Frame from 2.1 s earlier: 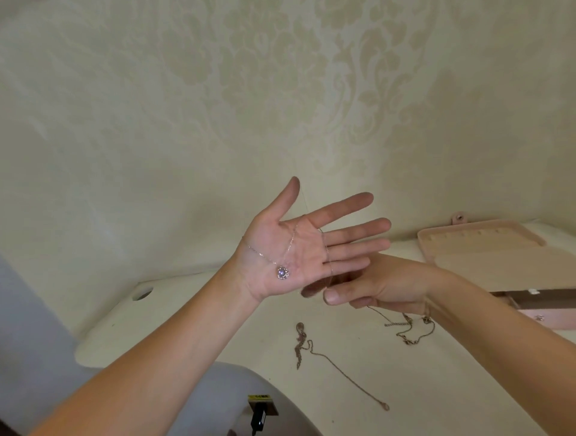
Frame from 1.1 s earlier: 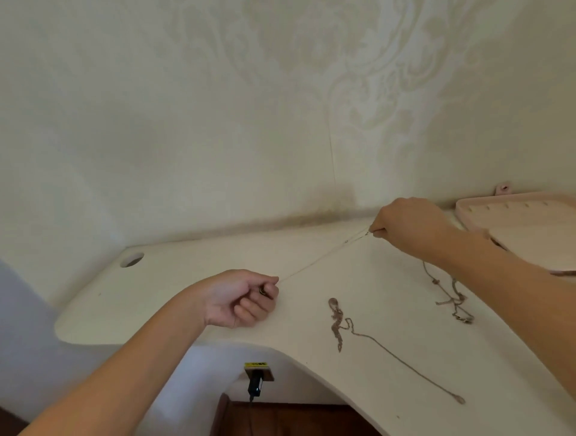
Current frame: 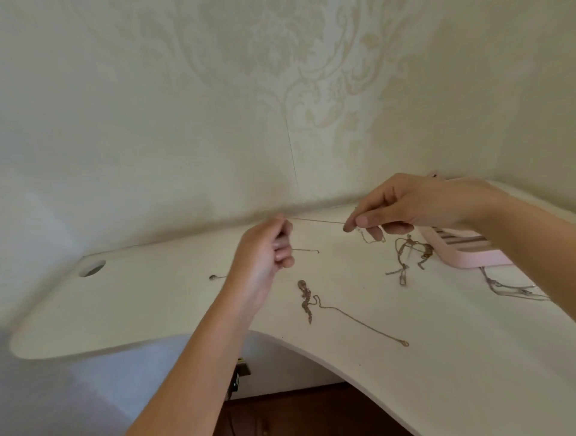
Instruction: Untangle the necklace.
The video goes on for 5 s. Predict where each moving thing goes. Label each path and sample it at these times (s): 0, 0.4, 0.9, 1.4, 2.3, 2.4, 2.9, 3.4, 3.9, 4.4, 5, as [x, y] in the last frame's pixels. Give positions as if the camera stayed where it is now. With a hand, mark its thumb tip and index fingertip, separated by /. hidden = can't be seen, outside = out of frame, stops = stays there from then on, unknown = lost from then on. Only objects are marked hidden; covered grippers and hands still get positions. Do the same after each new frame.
rose-gold necklace with small bead charms: [360, 229] [350, 231] [298, 241] [337, 291] outside outside outside outside outside outside outside
left hand: [282, 214]/[289, 233] [226, 217]/[236, 229] [157, 288]/[143, 286] [163, 301]/[165, 282] [485, 278]/outside [562, 420]/outside unknown
right hand: [356, 225]/[345, 232] [394, 234]/[390, 242] [510, 197]/[456, 212] outside/[496, 189] outside outside unknown

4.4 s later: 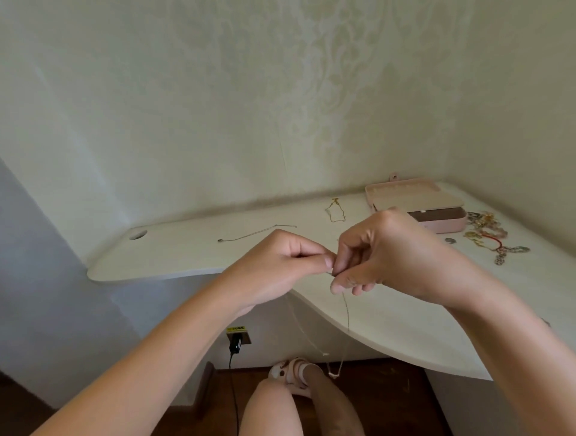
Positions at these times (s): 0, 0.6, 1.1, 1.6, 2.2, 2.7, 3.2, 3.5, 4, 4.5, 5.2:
rose-gold necklace with small bead charms: [328, 342] [324, 284] [343, 295] [346, 291] [352, 291] [333, 311] [332, 299] [329, 284] [325, 285] [328, 283] [332, 292]
left hand: [330, 259]/[344, 274] [343, 253]/[340, 255] [347, 234]/[343, 232] [332, 244]/[332, 240] [338, 256]/[342, 261] [333, 292]/[332, 286] [327, 268]/[331, 266] [322, 260]/[315, 258] [306, 259]/[322, 250] [313, 259]/[298, 260] [315, 273]/[303, 270]
right hand: [329, 291]/[335, 281] [337, 248]/[346, 242] [339, 249]/[325, 253] [338, 252]/[333, 252] [341, 261]/[341, 256] [331, 269]/[331, 274] [329, 267]/[328, 257] [327, 254]/[322, 247] [334, 252]/[328, 248] [325, 258]/[320, 254] [324, 268]/[320, 269]

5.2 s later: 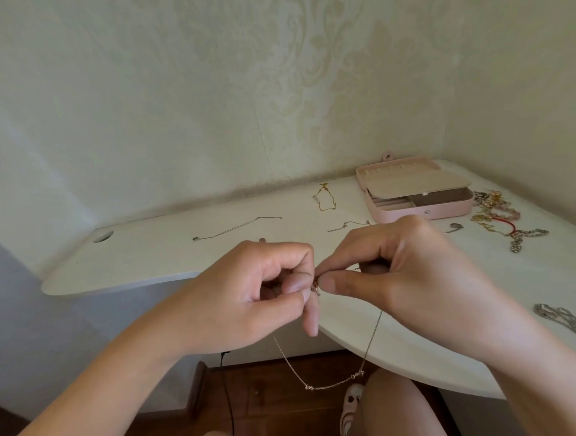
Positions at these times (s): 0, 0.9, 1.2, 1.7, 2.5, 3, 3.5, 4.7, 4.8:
rose-gold necklace with small bead charms: [328, 364] [295, 260] [315, 185] [281, 196] [239, 204] stops
silver necklace with rectangular pendant: [347, 225] [347, 225] [347, 225] [329, 212] [316, 196] [349, 201] [367, 229] [310, 191] [301, 212]
left hand: [302, 288]/[284, 290] [297, 153]/[300, 171] [277, 84]/[293, 101] [241, 138]/[250, 142] [257, 184]/[255, 181] [300, 182]/[298, 192] [359, 210]/[352, 202] [199, 209]/[186, 204] [191, 211]/[181, 205]
right hand: [313, 283]/[308, 286] [291, 141]/[285, 145] [325, 148]/[319, 144] [349, 219]/[347, 219] [330, 201]/[330, 207] [349, 192]/[344, 195] [344, 193]/[339, 193] [416, 190]/[409, 201] [421, 196]/[412, 206]

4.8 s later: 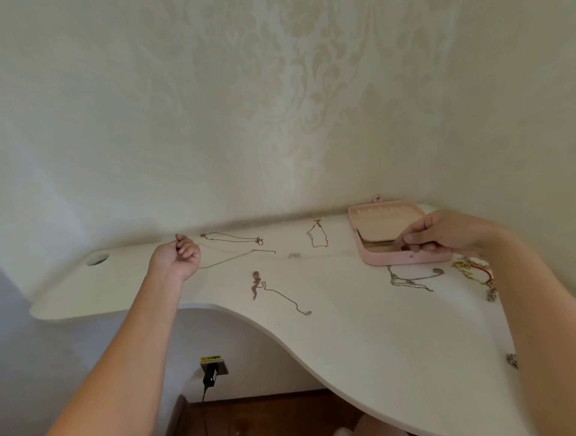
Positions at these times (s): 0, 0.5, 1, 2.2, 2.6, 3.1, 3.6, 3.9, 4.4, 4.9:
silver necklace with rectangular pendant: [294, 255] [288, 222] [321, 247] [348, 276] [350, 273] [343, 272] [342, 273] [342, 275] [343, 273] [336, 275]
left hand: [190, 242]/[181, 236] [185, 234]/[180, 221] [272, 227]/[283, 230] [363, 281]/[364, 273] [361, 277]/[361, 276] [348, 266]/[347, 266] [349, 271]/[349, 278] [348, 278]/[344, 285] [348, 276]/[347, 285] [387, 342]/[388, 335]
right hand: [405, 241]/[397, 250] [420, 229]/[416, 232] [404, 204]/[407, 208] [363, 276]/[366, 268] [362, 272]/[365, 263] [348, 273]/[343, 284] [346, 268]/[348, 278] [345, 279]/[344, 274] [350, 276]/[346, 275] [360, 262]/[357, 262]

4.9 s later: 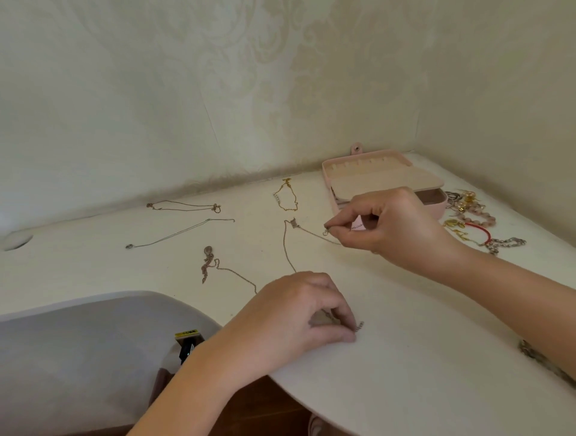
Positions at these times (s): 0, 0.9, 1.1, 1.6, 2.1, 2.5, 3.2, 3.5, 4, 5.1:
silver necklace with rectangular pendant: [301, 247] [334, 237] [334, 228] [337, 230] [344, 232] [347, 230] [349, 229] [348, 230] [349, 233] [335, 296]
left hand: [365, 334]/[366, 322] [323, 236]/[333, 242] [321, 225]/[322, 224] [330, 224]/[323, 227] [327, 226]/[311, 225] [315, 225]/[318, 235] [318, 219]/[328, 232] [316, 220]/[326, 233] [299, 231]/[320, 242] [277, 180]/[291, 195]
right hand: [331, 230]/[328, 231] [336, 220]/[336, 224] [341, 219]/[343, 222] [336, 224]/[339, 232] [338, 226]/[338, 234] [343, 215]/[344, 221] [337, 221]/[342, 229] [338, 222]/[343, 229] [336, 222]/[341, 230] [358, 234]/[364, 250]

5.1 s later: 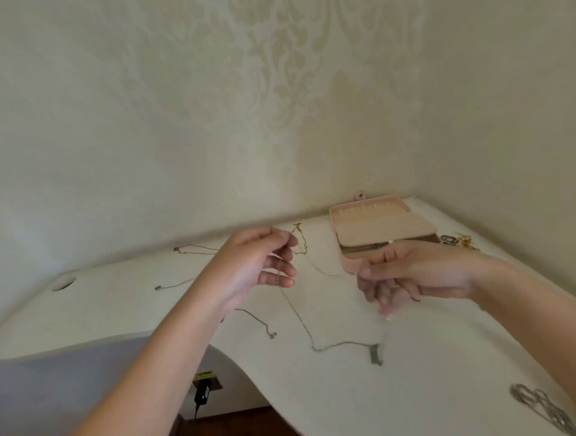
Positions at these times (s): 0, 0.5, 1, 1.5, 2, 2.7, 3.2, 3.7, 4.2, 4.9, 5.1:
silver necklace with rectangular pendant: [328, 337] [311, 326] [320, 323] stops
thicker silver link chain necklace: hidden [387, 289] [408, 314] [373, 294] [394, 296] [385, 278] [393, 280] [385, 283] [383, 286] [385, 277] [379, 276]
left hand: [284, 235]/[295, 247] [320, 257]/[326, 250] [395, 361]/[411, 313] [367, 346]/[350, 283] [396, 274]/[399, 267] [401, 249]/[403, 246] [408, 246]/[400, 251] [403, 268]/[398, 268] [399, 269]/[396, 261] [387, 242]/[388, 238] [398, 242]/[387, 244]
right hand: [354, 280]/[360, 295] [408, 308]/[403, 304] [419, 281]/[412, 278] [425, 288]/[422, 288] [408, 252]/[402, 247] [410, 251]/[410, 243] [411, 249]/[411, 242] [403, 255]/[407, 242] [401, 251]/[407, 241] [404, 248]/[414, 240] [416, 236]/[415, 233]

